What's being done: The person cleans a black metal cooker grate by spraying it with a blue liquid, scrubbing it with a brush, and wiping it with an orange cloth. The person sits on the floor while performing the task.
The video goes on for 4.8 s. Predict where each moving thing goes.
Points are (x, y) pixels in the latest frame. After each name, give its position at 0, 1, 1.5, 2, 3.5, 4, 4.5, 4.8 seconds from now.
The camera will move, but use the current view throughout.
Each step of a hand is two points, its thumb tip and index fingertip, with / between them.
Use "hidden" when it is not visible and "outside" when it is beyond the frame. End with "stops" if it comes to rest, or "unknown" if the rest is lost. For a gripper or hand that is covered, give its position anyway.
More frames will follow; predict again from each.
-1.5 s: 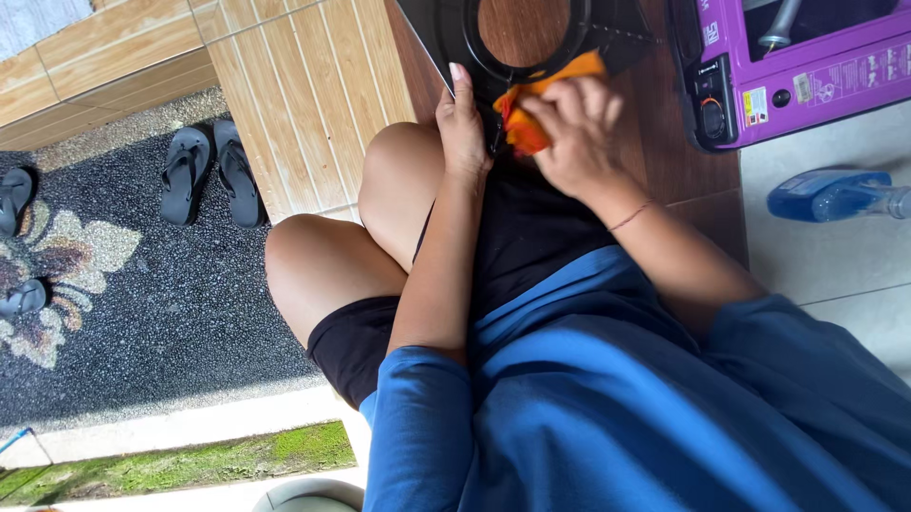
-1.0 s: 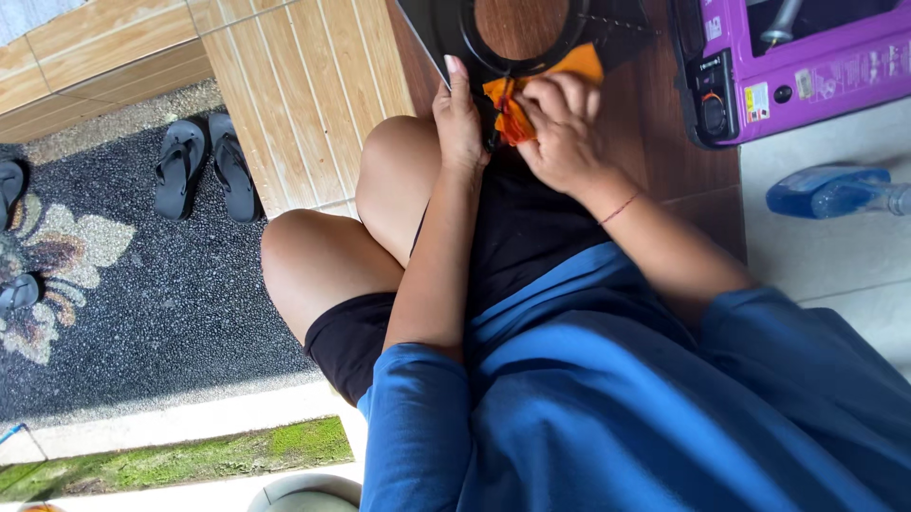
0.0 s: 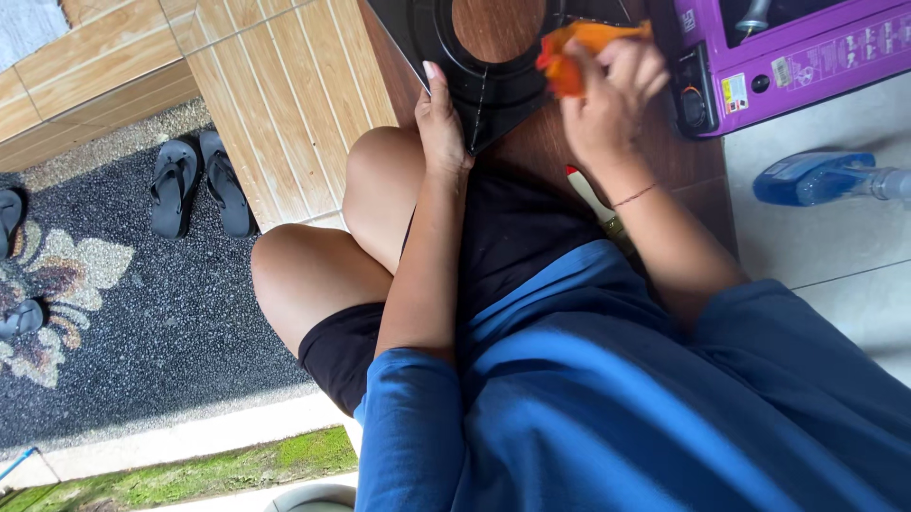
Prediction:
black metal cooker grate: (498, 28) (515, 29) (507, 29) (477, 32) (539, 50) (545, 55) (550, 62) (555, 74)
orange cloth: (576, 54) (572, 69) (515, 107) (499, 127) (626, 9) (628, 0) outside (662, 20)
left hand: (430, 68)/(458, 68) (434, 65)/(466, 72) (426, 61)/(461, 70) (415, 67)/(450, 70) (450, 74)/(477, 83) (460, 79)/(487, 82) (468, 84)/(490, 85) (446, 71)/(493, 80)
right hand: (565, 88)/(570, 56) (560, 102)/(557, 71) (506, 129)/(507, 95) (499, 146)/(498, 112) (632, 39)/(636, 18) unknown

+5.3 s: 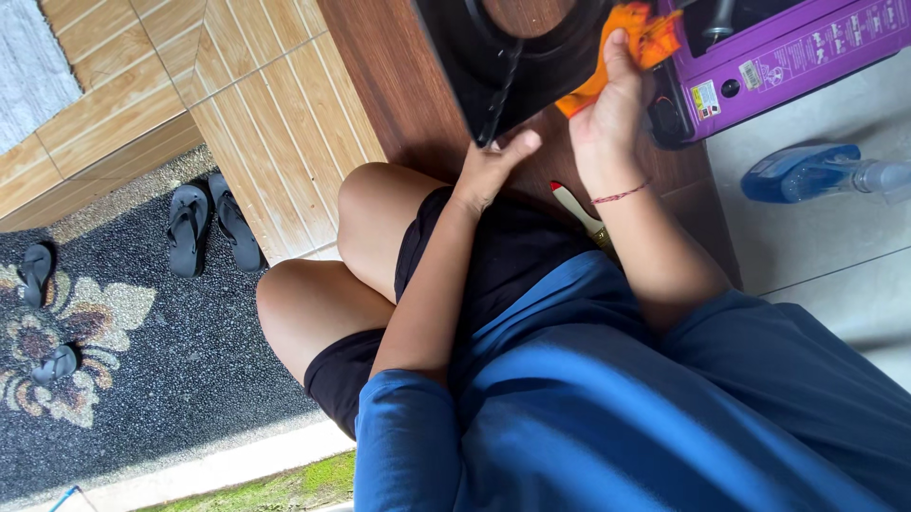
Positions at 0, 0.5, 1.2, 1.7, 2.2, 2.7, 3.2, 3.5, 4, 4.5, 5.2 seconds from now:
black metal cooker grate: (524, 28) (460, 31) (484, 56) (480, 53) (489, 52) (498, 47) (474, 39) stops
orange cloth: (626, 48) (592, 136) (560, 68) (550, 81) (538, 121) (511, 134) (504, 122) (507, 115) (502, 121) (507, 117) (502, 104)
left hand: (530, 130)/(517, 97) (419, 92)/(431, 55) (398, 87)/(432, 75) (395, 83)/(429, 71) (400, 76)/(435, 63) (439, 79)/(466, 67) (413, 81)/(452, 62) (411, 81)/(452, 61) (407, 85)/(442, 61) stops
right hand: (618, 36)/(617, 17) (598, 111)/(610, 86) (571, 84)/(547, 66) (572, 101)/(539, 69) (534, 128)/(522, 112) (523, 142)/(510, 122) (524, 138)/(510, 111) (527, 135)/(522, 103) (510, 136)/(512, 102) (515, 121)/(520, 91) (503, 119)/(511, 85)

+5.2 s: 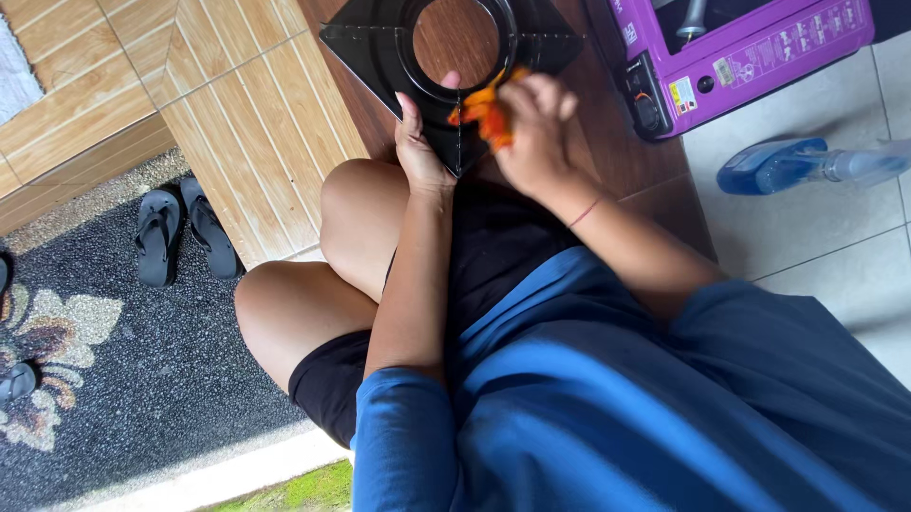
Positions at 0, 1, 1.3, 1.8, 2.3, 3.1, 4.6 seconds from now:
black metal cooker grate: (455, 46) (467, 46) (459, 48) (459, 52) (467, 48) (436, 55) (474, 44)
orange cloth: (490, 111) (519, 90) (525, 80) (525, 73) (484, 114) (453, 101) (492, 99)
left hand: (394, 98)/(426, 69) (402, 93)/(437, 70) (399, 95)/(435, 70) (400, 93)/(445, 70) (400, 89)/(449, 67) (406, 85)/(440, 80) (389, 82)/(448, 64)
right hand: (490, 126)/(498, 93) (512, 109)/(521, 78) (520, 108)/(526, 82) (525, 98)/(531, 73) (479, 120)/(478, 109) (490, 106)/(490, 93) (484, 135)/(493, 113)

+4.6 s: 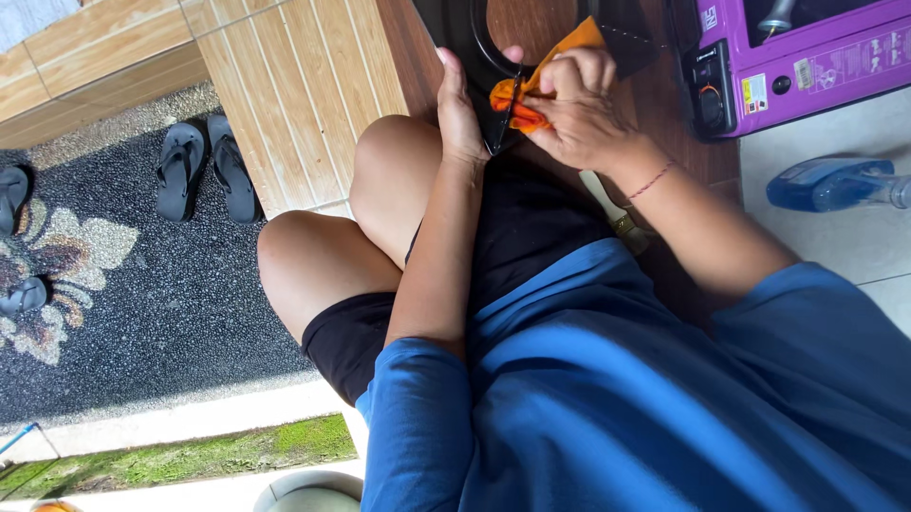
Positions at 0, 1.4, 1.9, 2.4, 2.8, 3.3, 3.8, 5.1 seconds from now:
black metal cooker grate: (527, 26) (484, 26) (487, 26) (495, 21) (494, 19) (500, 23) (514, 21) (503, 22)
orange cloth: (535, 85) (560, 44) (571, 25) (581, 25) (570, 19) (574, 42) (572, 14) (568, 64)
left hand: (434, 53)/(496, 43) (410, 62)/(455, 33) (408, 65)/(452, 35) (416, 60)/(466, 36) (420, 62)/(470, 40) (430, 66)/(473, 44) (451, 62)/(490, 44) (427, 63)/(473, 41)
right hand: (522, 121)/(533, 101) (530, 99)/(520, 66) (554, 77)/(538, 51) (573, 68)/(567, 41) (571, 50)/(572, 26) (564, 71)/(563, 61) (602, 44)/(598, 18) (574, 69)/(575, 59)

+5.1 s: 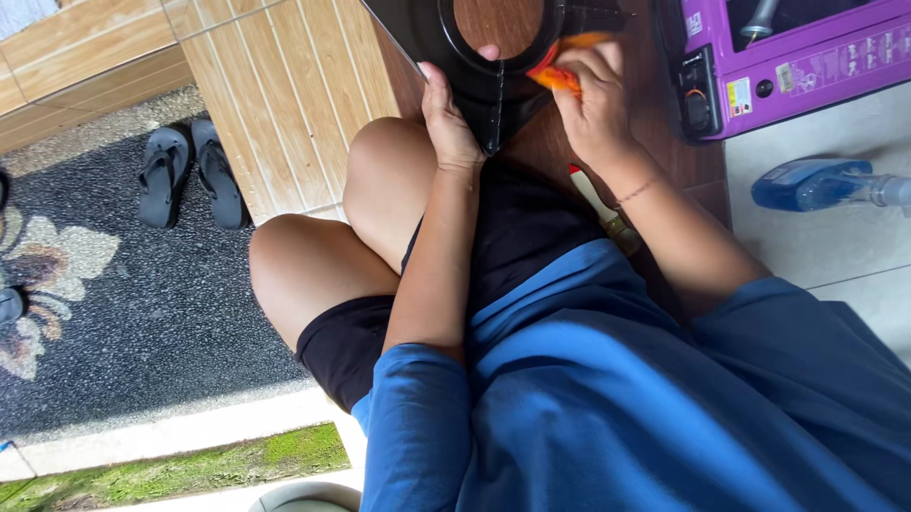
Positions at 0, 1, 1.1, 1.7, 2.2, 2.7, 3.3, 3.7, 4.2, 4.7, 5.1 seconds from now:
black metal cooker grate: (498, 26) (510, 29) (509, 33) (506, 28) (510, 28) (495, 27) (474, 28) (484, 30) (488, 31) (488, 28) (455, 30)
orange cloth: (562, 68) (553, 50) (549, 56) (673, 57) (576, 59) (567, 58) (662, 44) (528, 78) (514, 82) (516, 78) (495, 100)
left hand: (423, 65)/(469, 44) (448, 64)/(484, 49) (446, 66)/(485, 51) (425, 61)/(476, 37) (430, 69)/(479, 48) (420, 73)/(475, 52) (403, 76)/(458, 50) (408, 75)/(457, 48) (416, 67)/(465, 45) (411, 69)/(462, 44) (393, 77)/(435, 40)
right hand: (568, 73)/(569, 63) (549, 75)/(542, 61) (547, 80)/(540, 67) (701, 34)/(698, 20) (560, 99)/(560, 70) (557, 83)/(558, 53) (654, 47)/(662, 19) (505, 123)/(508, 89) (501, 109)/(496, 91) (499, 120)/(497, 90) (490, 151)/(482, 119)

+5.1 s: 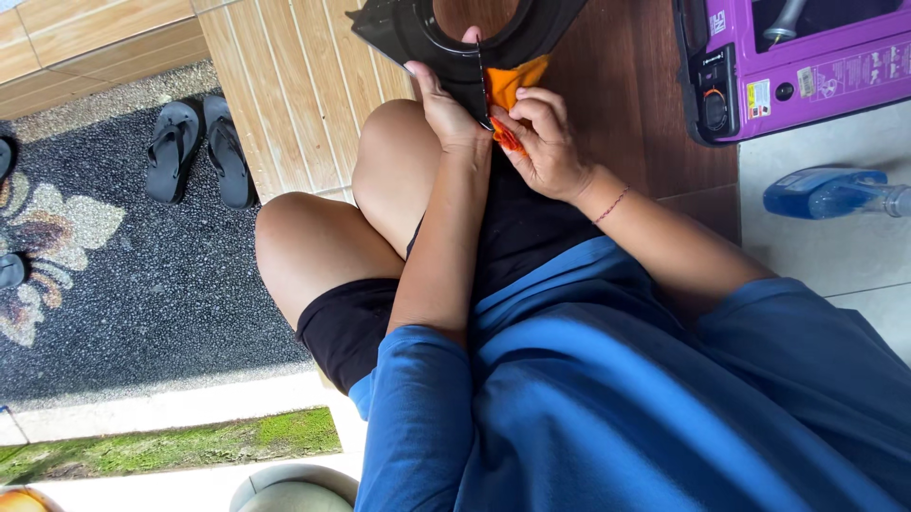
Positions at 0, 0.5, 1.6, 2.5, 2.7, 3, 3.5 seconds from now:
black metal cooker grate: (475, 18) (484, 24) (511, 22) (553, 23) (551, 22) (534, 27) (532, 28)
orange cloth: (512, 88) (526, 74) (601, 44) (624, 98) (631, 96) (642, 79) (580, 60)
left hand: (411, 62)/(456, 28) (417, 61)/(477, 36) (429, 51)/(488, 36) (414, 80)/(502, 30) (507, 69)/(530, 53) (528, 68)/(516, 26) (523, 79)/(511, 39)
right hand: (504, 140)/(498, 107) (528, 102)/(522, 78) (619, 46)/(621, 32) (639, 52)/(649, 32) (637, 52)/(650, 43) (655, 43)/(655, 41) (581, 94)/(568, 64)

